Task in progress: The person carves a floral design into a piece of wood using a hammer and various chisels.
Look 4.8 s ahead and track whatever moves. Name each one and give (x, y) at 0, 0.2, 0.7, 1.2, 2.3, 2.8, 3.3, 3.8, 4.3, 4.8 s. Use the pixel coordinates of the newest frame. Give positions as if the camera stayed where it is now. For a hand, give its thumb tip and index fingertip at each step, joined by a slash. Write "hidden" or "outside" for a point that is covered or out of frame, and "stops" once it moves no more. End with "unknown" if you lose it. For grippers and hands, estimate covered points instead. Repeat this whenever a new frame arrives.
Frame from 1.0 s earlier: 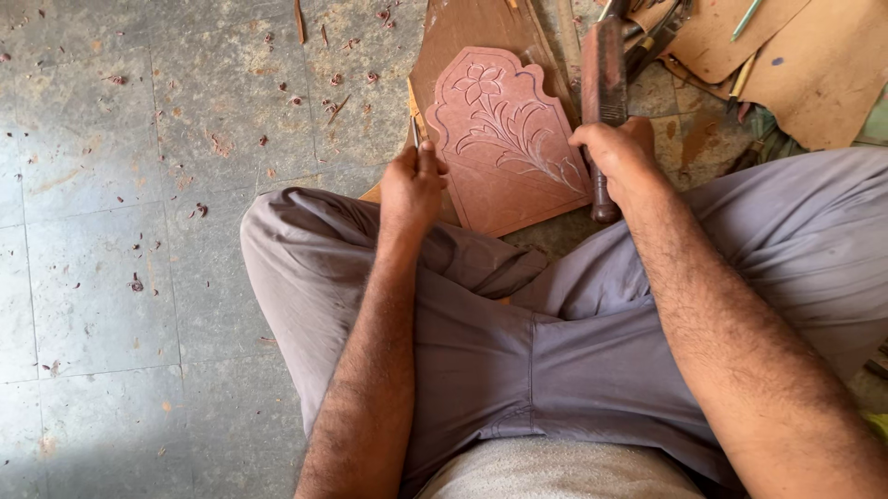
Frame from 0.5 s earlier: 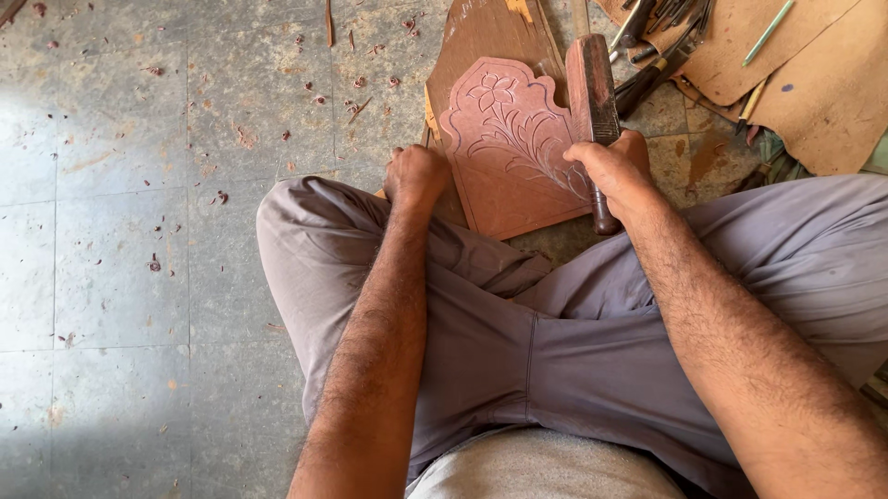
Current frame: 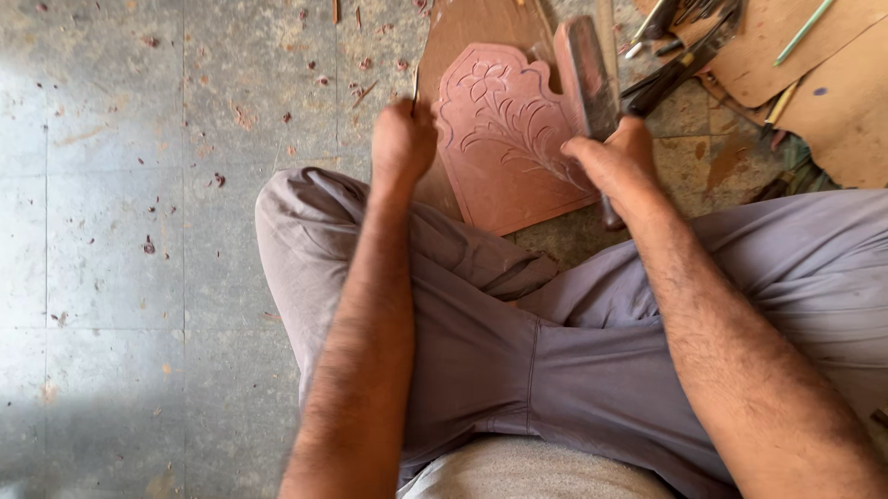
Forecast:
wooden block mallet: (592, 114) (609, 95) (611, 68) (667, 95) (688, 76) (658, 75) (668, 73) stops
thin metal chisel: (415, 100) (416, 83) (472, 71) (520, 63) (593, 78) (587, 83) (589, 78) (589, 77) (584, 78) (578, 80)
left hand: (422, 103)/(421, 118) (429, 83)/(434, 95) (466, 74)/(480, 72) (523, 55)/(524, 42) (579, 78)/(599, 80) (582, 86)/(586, 96) (584, 83)/(583, 92) (580, 92)/(588, 90) (579, 90)/(581, 93) (570, 84)/(573, 93)
right hand: (571, 149)/(580, 140) (573, 119)/(600, 93) (575, 107)/(624, 61) (631, 127)/(670, 66) (656, 97)/(683, 55) (641, 105)/(682, 23) (636, 103)/(679, 32) (641, 109)/(684, 56) (643, 113)/(676, 63) (640, 107)/(675, 54)

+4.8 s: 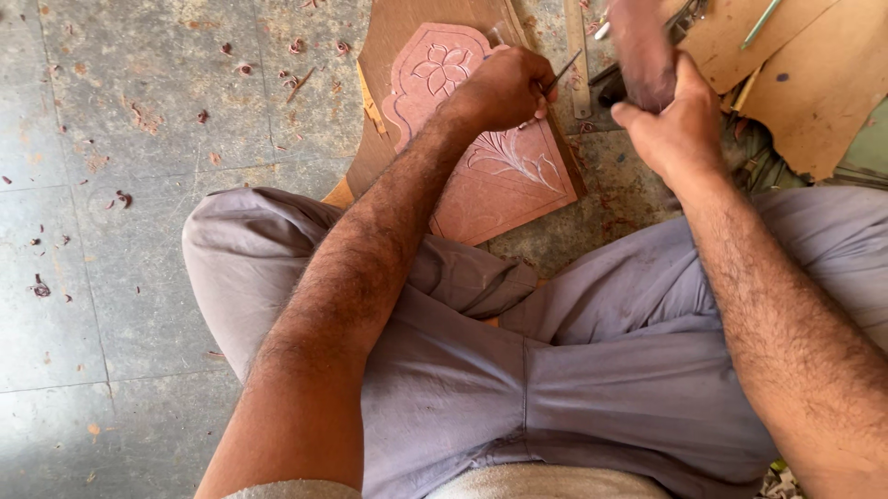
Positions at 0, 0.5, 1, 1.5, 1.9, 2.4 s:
thin metal chisel: (551, 87) (545, 89) (539, 91) (535, 92) (532, 90) (527, 93)
left hand: (543, 92)/(547, 102) (534, 102)/(541, 106) (526, 107)/(536, 105) (523, 109)/(532, 109) stops
right hand: (619, 117)/(651, 61) (613, 114)/(648, 62) (608, 114)/(640, 56) (611, 111)/(640, 47) (602, 102)/(632, 39) (605, 97)/(622, 24)

